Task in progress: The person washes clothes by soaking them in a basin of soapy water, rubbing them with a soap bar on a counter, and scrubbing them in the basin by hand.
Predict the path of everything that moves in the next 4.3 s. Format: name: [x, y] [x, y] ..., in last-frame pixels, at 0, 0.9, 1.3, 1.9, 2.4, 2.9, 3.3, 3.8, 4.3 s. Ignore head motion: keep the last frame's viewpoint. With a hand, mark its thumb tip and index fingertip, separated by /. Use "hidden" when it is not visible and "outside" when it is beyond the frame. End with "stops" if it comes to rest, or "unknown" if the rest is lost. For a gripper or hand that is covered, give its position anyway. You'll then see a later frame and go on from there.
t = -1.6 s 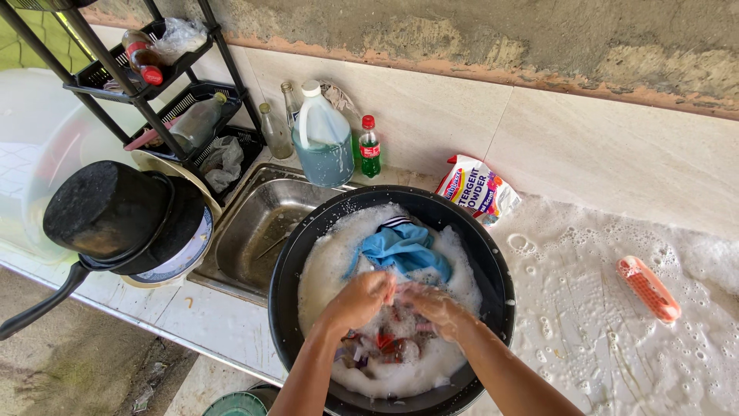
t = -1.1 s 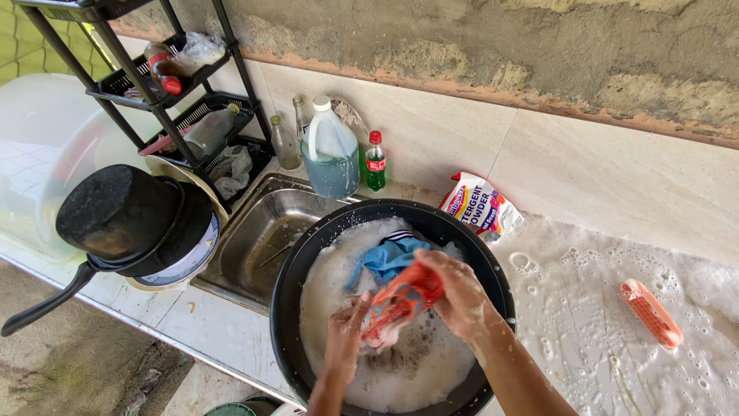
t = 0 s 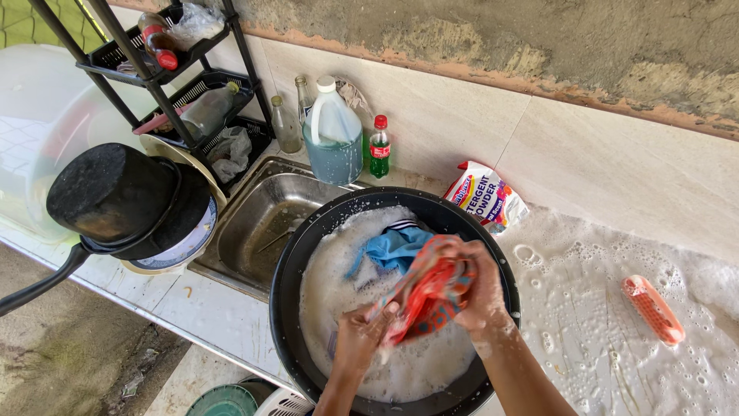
red-orange patterned cloth: [427, 291] [415, 316] [424, 303] [404, 304] [401, 316] [420, 275] [429, 287] [410, 302] [389, 307]
left hand: [391, 301]/[396, 315] [416, 274]/[405, 274] [452, 299]/[429, 282] [369, 268]/[358, 279] [397, 355]/[385, 321] [417, 282]/[414, 255] [398, 284]/[414, 270] [441, 283]/[435, 276] [378, 257]/[383, 297]
right hand: [453, 248]/[445, 257] [407, 288]/[408, 293] [405, 293]/[404, 294] [431, 286]/[431, 283] [418, 310]/[416, 305] [454, 304]/[452, 269] [433, 310]/[424, 273] [413, 312]/[405, 302] [374, 336]/[384, 345]

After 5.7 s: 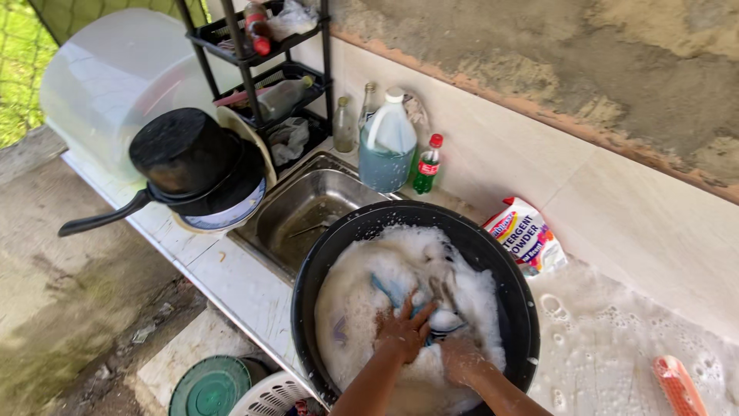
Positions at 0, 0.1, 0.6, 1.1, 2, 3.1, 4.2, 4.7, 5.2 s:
blue shorts with striped trim: [413, 310] [416, 316] [476, 284] [424, 288] [462, 258] [602, 364] [654, 374] outside outside
orange scrub brush: [681, 388] [681, 388] [681, 388] [681, 388] hidden [698, 412] outside outside outside
left hand: [432, 329]/[432, 309] [436, 324]/[428, 302] [453, 295]/[447, 275] [403, 265]/[378, 256] [409, 183]/[424, 187] [525, 389]/[515, 367] [567, 325]/[556, 337] outside outside
right hand: [436, 347]/[428, 329] [437, 342]/[424, 327] [522, 233]/[499, 235] [454, 284]/[467, 278] [556, 230]/[543, 226] outside/[680, 400] outside outside outside

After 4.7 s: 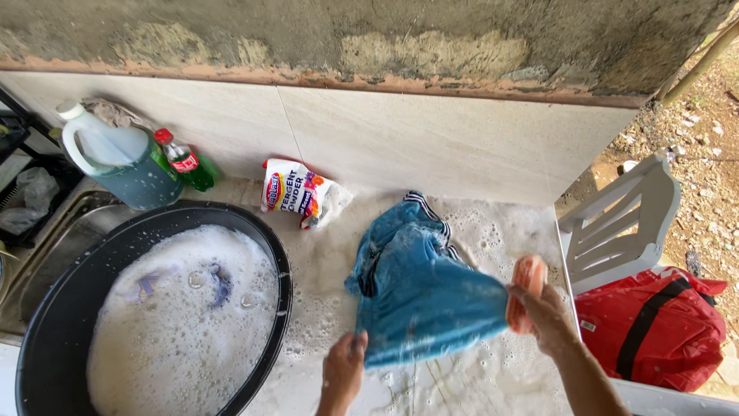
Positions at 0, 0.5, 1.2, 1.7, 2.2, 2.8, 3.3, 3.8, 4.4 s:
blue shorts with striped trim: [421, 291] [418, 310] [411, 297] [401, 295] [406, 298] [411, 295] [408, 292] [396, 292] [404, 288]
orange scrub brush: [525, 294] [435, 339] [420, 356] [403, 362] [468, 333] [402, 359] [436, 349] [457, 269] [389, 345]
left hand: [363, 328]/[358, 345] [367, 353]/[357, 372] [360, 358]/[350, 361] [362, 365]/[357, 328] [383, 359]/[371, 334] [398, 381]/[367, 316] stops
right hand: [508, 283]/[522, 279] [430, 363]/[435, 316] [443, 358]/[421, 338] [423, 375]/[406, 347] [455, 348]/[426, 334] [439, 356]/[413, 344] [452, 365]/[417, 343] [457, 288]/[442, 278] [424, 296]/[423, 281]

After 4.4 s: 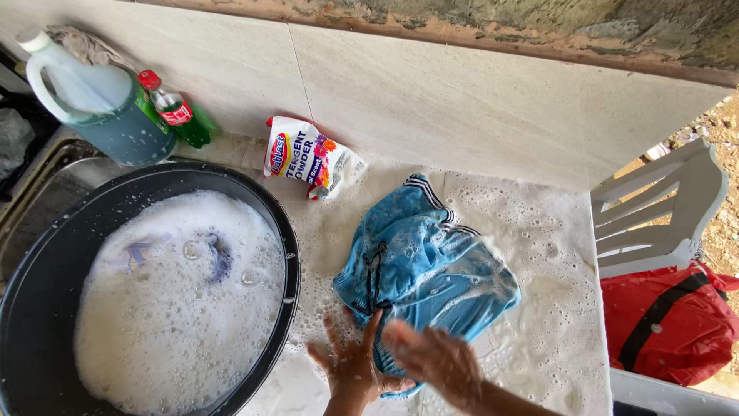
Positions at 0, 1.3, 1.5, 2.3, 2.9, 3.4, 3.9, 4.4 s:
blue shorts with striped trim: [421, 277] [406, 277] [411, 267] [406, 279] [409, 300] [401, 301] [395, 289] [395, 287]
orange scrub brush: [403, 341] [454, 254] [405, 318] [451, 224] [429, 335] [450, 250] [383, 198] [352, 237]
left hand: [412, 378]/[372, 305] [411, 378]/[371, 304] [409, 375]/[370, 304] [406, 380]/[370, 304] [384, 342]/[370, 322] [356, 322]/[333, 294] [349, 317]/[326, 292] [352, 314]/[328, 288]
right hand: [442, 287]/[442, 270] [430, 280]/[427, 265] [405, 337]/[397, 321] [448, 236]/[440, 220] [425, 351]/[417, 319] [449, 273]/[433, 249] [374, 224]/[372, 213] [352, 229]/[357, 224]

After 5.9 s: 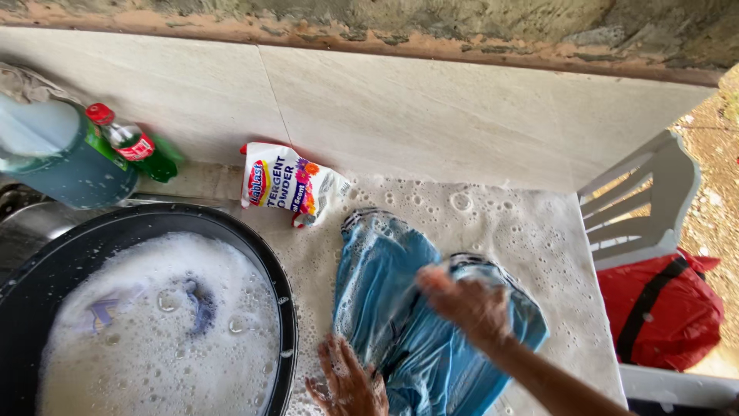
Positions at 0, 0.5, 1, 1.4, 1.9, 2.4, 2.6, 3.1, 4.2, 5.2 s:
blue shorts with striped trim: [427, 329] [426, 315] [436, 295] [428, 295] [432, 292] [435, 304] [445, 290] [446, 271] [421, 310] [417, 303]
orange scrub brush: [438, 284] [425, 237] [414, 204] [415, 189] [398, 178] [396, 239] [463, 172] [601, 309] [389, 369] [367, 358]
left hand: [374, 352]/[337, 328] [376, 351]/[338, 326] [379, 349]/[340, 325] [379, 349]/[339, 323] [382, 350]/[342, 325] [364, 344]/[345, 329] [357, 295]/[350, 285] [378, 361]/[399, 354] [371, 386]/[359, 374] [360, 387]/[354, 379]
right hand: [443, 303]/[416, 281] [413, 254]/[424, 247] [414, 242]/[397, 219] [400, 222]/[399, 207] [384, 190]/[388, 175] [382, 230]/[386, 218] [467, 144]/[456, 150] [619, 306]/[583, 279] [398, 399]/[392, 369] [420, 326]/[396, 318]

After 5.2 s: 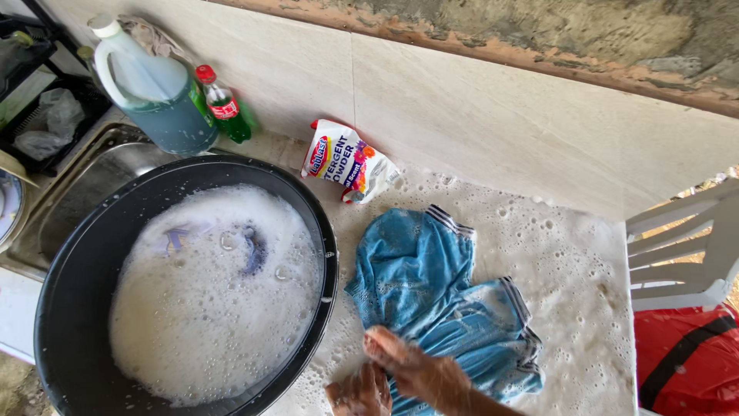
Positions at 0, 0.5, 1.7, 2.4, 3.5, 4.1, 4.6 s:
blue shorts with striped trim: [441, 310] [426, 291] [445, 330] [471, 325] [471, 334] [467, 338] [464, 354]
orange scrub brush: [386, 346] [372, 340] [422, 249] [422, 322] [567, 304] [544, 341] [483, 314]
left hand: [374, 371]/[369, 364] [375, 365]/[371, 367] [384, 351]/[354, 330] [389, 355]/[359, 334] [390, 358]/[367, 337] [411, 294]/[404, 300] [400, 353]/[394, 356]
right hand: [441, 330]/[420, 318] [402, 302]/[367, 299] [436, 253]/[418, 243] [442, 316]/[436, 306] [543, 325]/[540, 324] [524, 365]/[530, 345] [488, 324]/[471, 308]

